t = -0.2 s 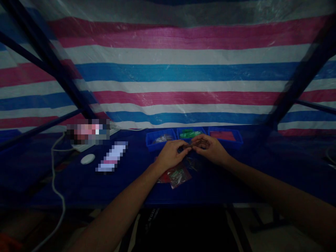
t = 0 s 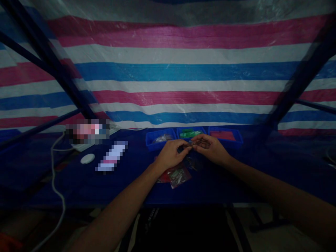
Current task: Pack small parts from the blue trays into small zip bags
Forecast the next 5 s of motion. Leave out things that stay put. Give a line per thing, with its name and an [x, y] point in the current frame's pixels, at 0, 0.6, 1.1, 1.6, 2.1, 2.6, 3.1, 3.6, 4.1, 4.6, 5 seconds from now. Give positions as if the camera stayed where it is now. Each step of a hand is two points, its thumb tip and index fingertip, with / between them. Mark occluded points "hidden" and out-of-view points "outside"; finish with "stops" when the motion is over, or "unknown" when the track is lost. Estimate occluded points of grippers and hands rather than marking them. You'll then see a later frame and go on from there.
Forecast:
small clear zip bag: [191, 147] [190, 147] [190, 147] [190, 146] [190, 146] [188, 147] [180, 141] [178, 153] hidden hidden hidden
left hand: [191, 149]/[192, 149] [189, 149]/[190, 151] [188, 147]/[189, 147] [193, 150]/[194, 142] [191, 147]/[193, 146] [187, 144]/[192, 141] [180, 140]/[182, 132] [172, 139]/[173, 138] [179, 140]/[180, 133] [183, 142]/[186, 139] [184, 141]/[187, 139]
right hand: [193, 148]/[192, 141] [194, 147]/[192, 142] [193, 147]/[193, 141] [193, 147]/[192, 140] [194, 146]/[192, 144] [194, 149]/[190, 146] [193, 152]/[190, 149] [190, 167]/[184, 159] [189, 181]/[175, 172] [191, 183]/[179, 181] [189, 185]/[178, 173]

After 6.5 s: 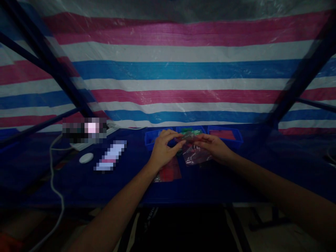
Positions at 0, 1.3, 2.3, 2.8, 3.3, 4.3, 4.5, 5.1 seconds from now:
pink translucent zip bag: [195, 151] [193, 149] [191, 146] [195, 140] [190, 147] [186, 141] [191, 142] [226, 120]
left hand: [185, 141]/[185, 136] [185, 142]/[183, 130] [187, 145]/[186, 132] [191, 150]/[192, 138] [187, 144]/[191, 143] [187, 145]/[189, 145] [189, 146]/[191, 148] [186, 144]/[188, 141]
right hand: [196, 144]/[194, 140] [199, 137]/[194, 137] [195, 145]/[194, 141] [197, 140]/[199, 138] [195, 146]/[195, 133] [197, 140]/[198, 133] [194, 146]/[192, 140] [227, 120]/[227, 118]

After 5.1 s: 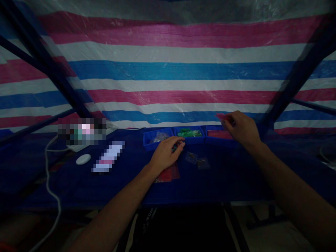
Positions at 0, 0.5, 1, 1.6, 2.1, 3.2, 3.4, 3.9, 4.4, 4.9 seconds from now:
pink translucent zip bag: [224, 120] [214, 132] [218, 135] stops
small clear zip bag: [192, 158] [192, 158] [192, 158] [190, 156] [189, 154] [189, 149] stops
left hand: [185, 144]/[187, 141] [185, 146]/[187, 142] [185, 147]/[188, 145] [186, 149]/[188, 148] [182, 153]/[190, 150] [188, 150]/[189, 150] [188, 149]/[188, 150] [188, 150]/[188, 152] stops
right hand: [225, 120]/[225, 118] [209, 139]/[208, 137] [212, 146]/[209, 138] [195, 170]/[188, 162] [196, 164]/[189, 160] [192, 148]/[191, 143] [191, 151]/[190, 144] [192, 152]/[190, 145] stops

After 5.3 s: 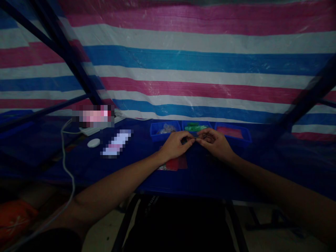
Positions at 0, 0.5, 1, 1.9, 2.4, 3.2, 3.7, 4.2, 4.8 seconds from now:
pink translucent zip bag: [177, 163] [177, 163] [177, 163] [177, 163] [177, 163] [187, 150] [195, 139] [195, 136] [195, 137]
small clear zip bag: [196, 140] [196, 140] [194, 137] [181, 143] [181, 143] hidden hidden hidden hidden
left hand: [194, 141]/[195, 142] [194, 140]/[194, 142] [192, 136]/[191, 133] [174, 127]/[177, 125] [176, 128]/[178, 126] [193, 157]/[197, 146] [193, 144]/[192, 139] [192, 143]/[192, 133] [191, 138]/[191, 138]
right hand: [198, 141]/[198, 136] [198, 140]/[199, 136] [199, 138]/[202, 136] [194, 150]/[191, 147] [191, 175]/[181, 167] [194, 154]/[191, 151] [204, 133]/[199, 137] [200, 138]/[200, 134] [200, 137]/[200, 134]

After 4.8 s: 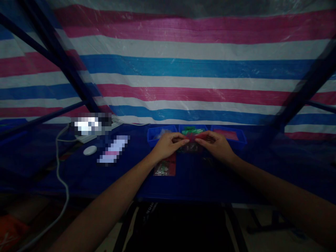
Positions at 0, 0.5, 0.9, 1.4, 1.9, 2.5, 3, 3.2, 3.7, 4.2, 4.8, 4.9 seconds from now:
pink translucent zip bag: [192, 141] [194, 142] [203, 139] [186, 142] [194, 137] [196, 141] [228, 122] [223, 129] [223, 131] [220, 132] [225, 134] [225, 134]
left hand: [188, 142]/[188, 142] [189, 143]/[189, 137] [191, 143]/[188, 140] [189, 139]/[194, 139] [189, 137]/[193, 133] [193, 149]/[193, 146] [188, 143]/[191, 130] [189, 145]/[192, 133] [189, 146]/[193, 138] [192, 152]/[196, 149] [189, 152]/[194, 148] [188, 152]/[194, 147]
right hand: [197, 141]/[197, 138] [198, 141]/[199, 137] [200, 138]/[201, 136] [199, 141]/[199, 131] [200, 141]/[200, 138] [199, 142]/[198, 130] [230, 120]/[229, 118] [224, 127]/[226, 126] [226, 126]/[228, 122] [215, 133]/[216, 132] [202, 159]/[196, 155] [199, 161]/[193, 155]

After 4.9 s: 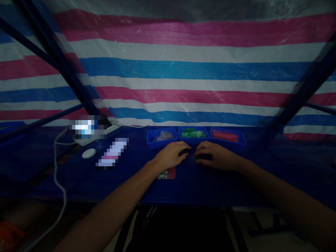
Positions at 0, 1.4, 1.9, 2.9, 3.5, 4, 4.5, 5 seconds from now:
small clear zip bag: [194, 157] [196, 147] [194, 149] [196, 146] [192, 144] [193, 144] [191, 146] [191, 147]
left hand: [188, 155]/[194, 149] [193, 151]/[197, 140] [195, 150]/[195, 150] [196, 149]/[199, 142] [192, 146]/[191, 135] [192, 145]/[190, 137] [191, 145]/[195, 141] [190, 145]/[191, 144]
right hand: [199, 164]/[193, 158] [198, 150]/[198, 143] [196, 153]/[195, 145] [197, 149]/[196, 146] [198, 145]/[193, 143] [198, 146]/[195, 142] [197, 148]/[198, 140] [197, 147]/[196, 142]

